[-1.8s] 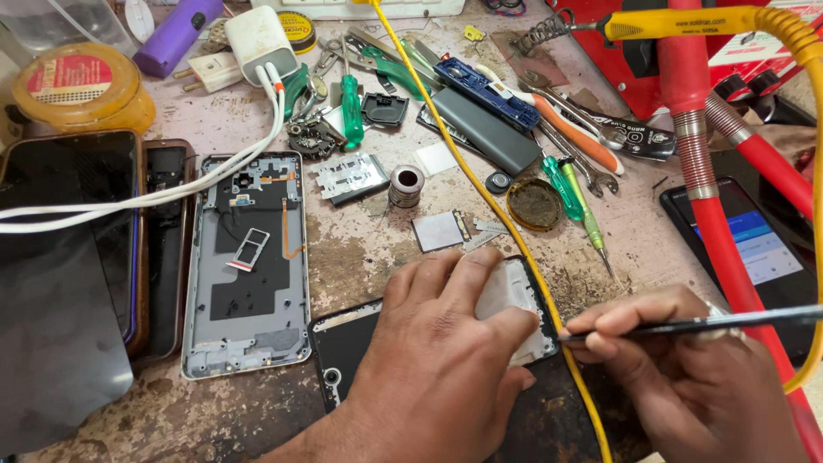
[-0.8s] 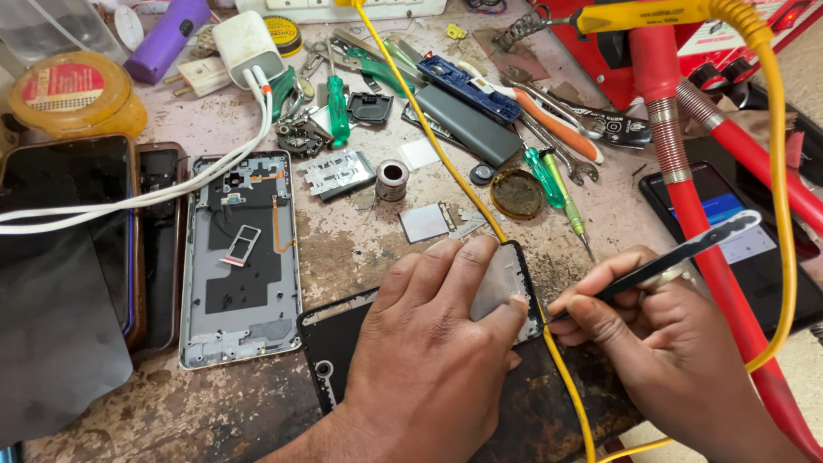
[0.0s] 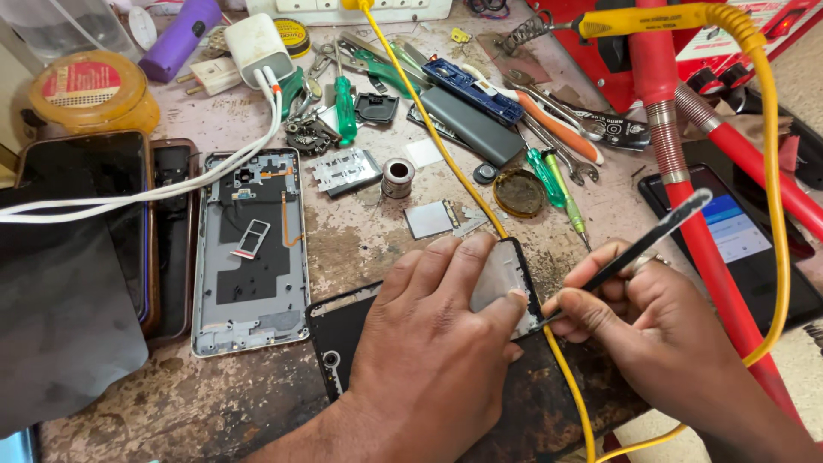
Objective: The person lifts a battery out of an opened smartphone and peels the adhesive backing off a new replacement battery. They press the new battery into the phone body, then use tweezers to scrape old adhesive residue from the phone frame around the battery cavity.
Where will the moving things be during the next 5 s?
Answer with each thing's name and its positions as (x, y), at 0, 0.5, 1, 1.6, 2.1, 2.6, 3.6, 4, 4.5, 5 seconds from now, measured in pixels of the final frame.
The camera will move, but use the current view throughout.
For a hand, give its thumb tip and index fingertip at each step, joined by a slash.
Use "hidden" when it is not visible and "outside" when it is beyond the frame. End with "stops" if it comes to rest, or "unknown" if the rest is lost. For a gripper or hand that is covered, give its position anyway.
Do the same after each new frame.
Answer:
black and silver phone frame: (426, 323) (423, 315) (422, 307) (424, 304) (423, 304) (420, 304) (404, 309) (414, 306) (414, 307) (425, 310)
black metal tweezers: (626, 258) (621, 260) (619, 282) (628, 287) (655, 310) (650, 308) (654, 309) (645, 304) (636, 314) (639, 339)
left hand: (510, 363)/(514, 304) (501, 358)/(511, 299) (496, 354)/(513, 305) (491, 357)/(511, 315) (492, 366)/(511, 322) (491, 362)/(508, 331) (494, 348)/(496, 327) (524, 314)/(508, 313) (499, 366)/(493, 350) (470, 376)/(453, 313)
right hand: (571, 298)/(572, 290) (564, 293)/(569, 282) (552, 316)/(559, 309) (562, 328)/(568, 314) (569, 338)/(581, 326) (570, 329)/(576, 322) (570, 327)/(573, 322) (565, 325)/(575, 316) (557, 342)/(563, 328) (555, 356)/(570, 347)

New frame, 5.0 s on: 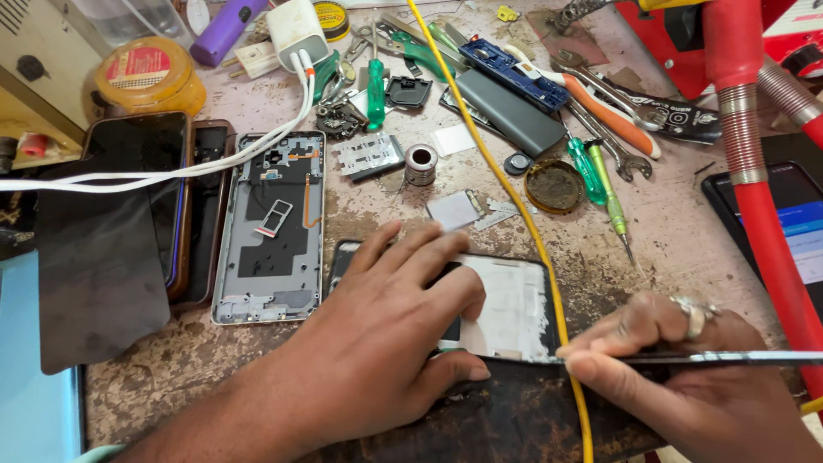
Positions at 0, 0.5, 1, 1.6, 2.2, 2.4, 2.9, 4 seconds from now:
black and silver phone frame: (444, 302) (477, 297) (481, 292) (472, 290) (466, 287) stops
black metal tweezers: (688, 359) (652, 420) (609, 405) (676, 360) (676, 357) (675, 355) (670, 357) (698, 337)
left hand: (485, 374)/(471, 308) (476, 366)/(500, 337) (476, 363)/(496, 351) (515, 388)/(512, 377) (489, 375)/(501, 350) (479, 351)/(488, 325) (484, 363)/(495, 350) (485, 331)/(486, 327)
right hand: (587, 365)/(605, 358) (577, 421)/(598, 388) (562, 413)/(569, 381) (615, 364)/(625, 346) (592, 365)/(602, 344) (592, 363)/(602, 342) (594, 366)/(603, 341) (640, 327)/(660, 320)

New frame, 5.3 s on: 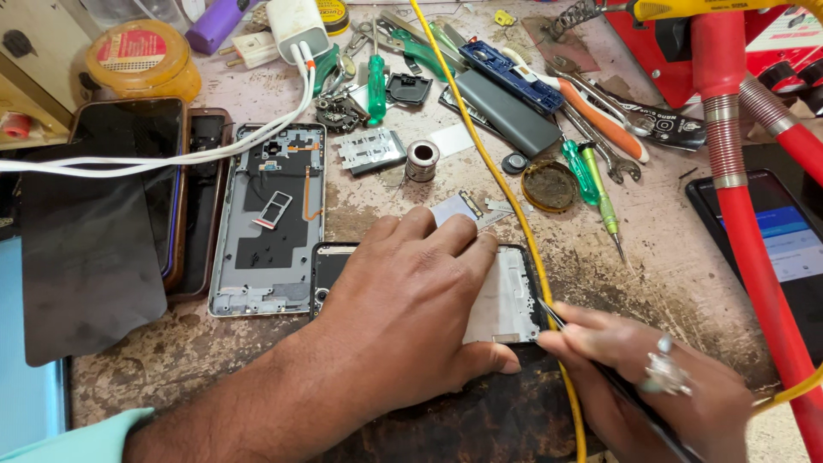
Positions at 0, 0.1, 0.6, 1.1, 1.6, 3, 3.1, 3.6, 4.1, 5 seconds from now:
black and silver phone frame: (427, 293) (429, 293) (429, 299) (422, 318) (421, 320) (425, 319) (419, 319) (425, 318) (428, 318) (432, 321)
black metal tweezers: (622, 387) (630, 378) (645, 375) (605, 411) (603, 401) (597, 403) (593, 382) (592, 353) (609, 360) (651, 382)
left hand: (503, 371)/(477, 254) (503, 371)/(475, 259) (506, 371)/(475, 263) (518, 396)/(465, 271) (511, 385)/(466, 276) (515, 379)/(470, 277) (509, 380)/(462, 279) (514, 382)/(466, 282) (513, 377)/(466, 281) (497, 403)/(472, 286)
right hand: (564, 360)/(587, 351) (557, 344)/(581, 334) (559, 344)/(583, 331) (577, 393)/(603, 385) (558, 381)/(581, 376) (539, 347)/(567, 357) (540, 336)/(568, 336) (525, 302)/(549, 301) (524, 293)/(553, 295) (562, 340)/(584, 343)

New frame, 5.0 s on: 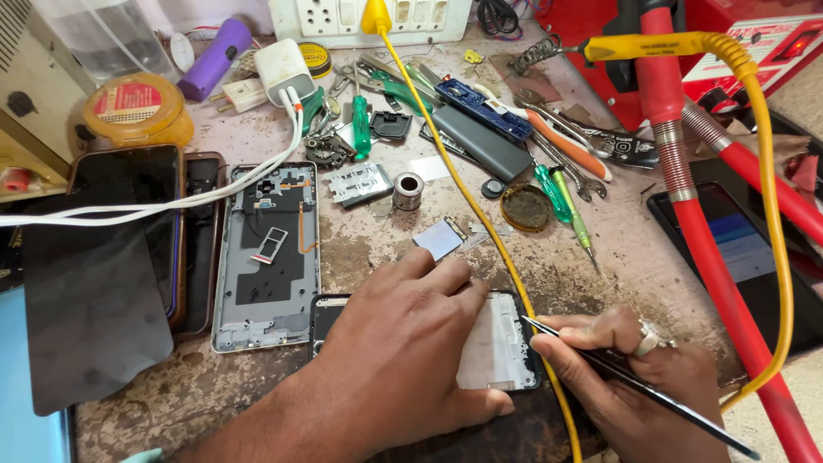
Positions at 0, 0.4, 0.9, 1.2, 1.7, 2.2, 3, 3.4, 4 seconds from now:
black and silver phone frame: (426, 342) (426, 341) (426, 342) (428, 343) (428, 338) (431, 331) (431, 315) stops
black metal tweezers: (637, 385) (618, 387) (598, 393) (609, 352) (635, 358) (605, 411) (606, 427) (599, 430) (586, 406)
left hand: (495, 418)/(461, 304) (500, 417)/(467, 301) (500, 411)/(465, 303) (505, 416)/(471, 301) (494, 427)/(491, 297) (425, 432)/(501, 322) (513, 405)/(421, 253) (517, 408)/(423, 250) (508, 412)/(428, 260)
right hand: (550, 351)/(572, 352) (539, 347)/(564, 347) (538, 354)/(560, 344) (532, 312)/(553, 311) (546, 328)/(562, 323) (552, 384)/(571, 380) (569, 407)/(590, 399) (557, 410)/(570, 390) (534, 392)/(559, 380)

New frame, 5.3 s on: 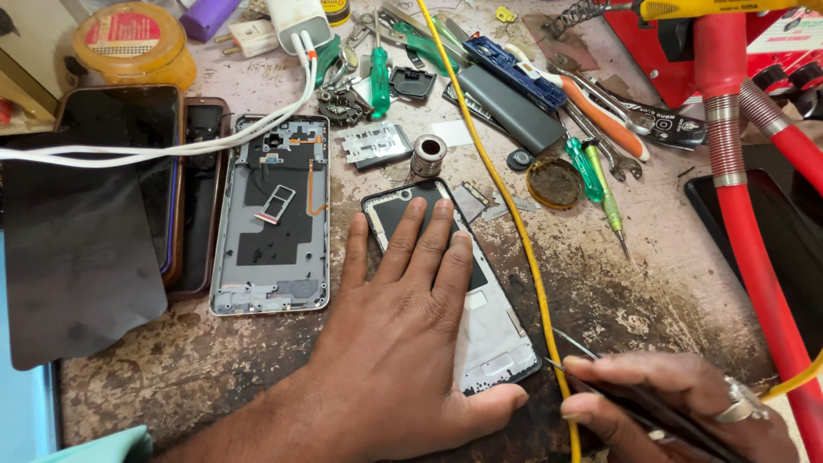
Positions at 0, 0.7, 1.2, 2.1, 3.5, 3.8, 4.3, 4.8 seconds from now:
black metal tweezers: (649, 409) (605, 390) (624, 390) (610, 397) (673, 372) (678, 405) (669, 397) (684, 327)
right hand: (586, 399)/(614, 375) (550, 364)/(570, 349) (566, 369)/(591, 356) (544, 360)/(564, 345) (567, 331)/(588, 316) (595, 377)/(636, 351) (578, 353)/(617, 348) (562, 339)/(583, 309)

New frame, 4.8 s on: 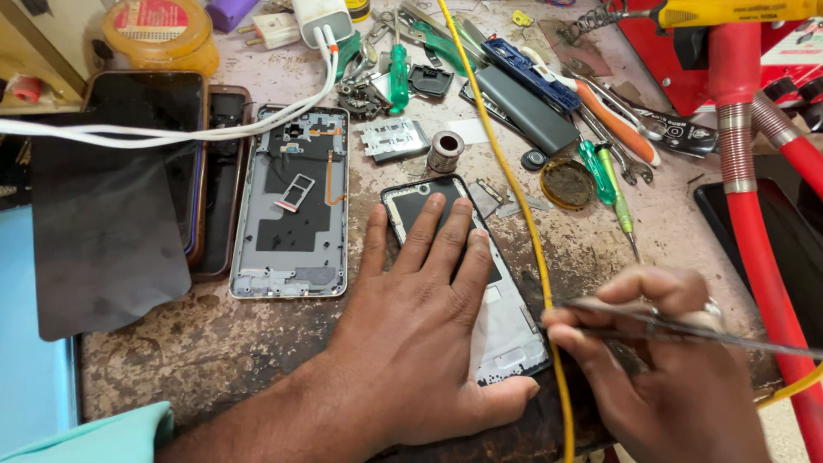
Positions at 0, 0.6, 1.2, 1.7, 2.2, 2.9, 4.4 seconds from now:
black metal tweezers: (688, 332) (692, 305) (673, 288) (674, 277) (668, 285) (710, 315) (678, 300)
left hand: (520, 389)/(470, 231) (525, 387)/(476, 228) (524, 385)/(473, 229) (522, 386)/(471, 229) (526, 383)/(474, 228) (526, 384)/(482, 223) (523, 393)/(523, 304)
right hand: (565, 340)/(588, 311) (590, 340)/(636, 295) (580, 329)/(618, 283) (588, 330)/(612, 289) (562, 312)/(601, 279) (625, 338)/(651, 297) (570, 327)/(590, 296)

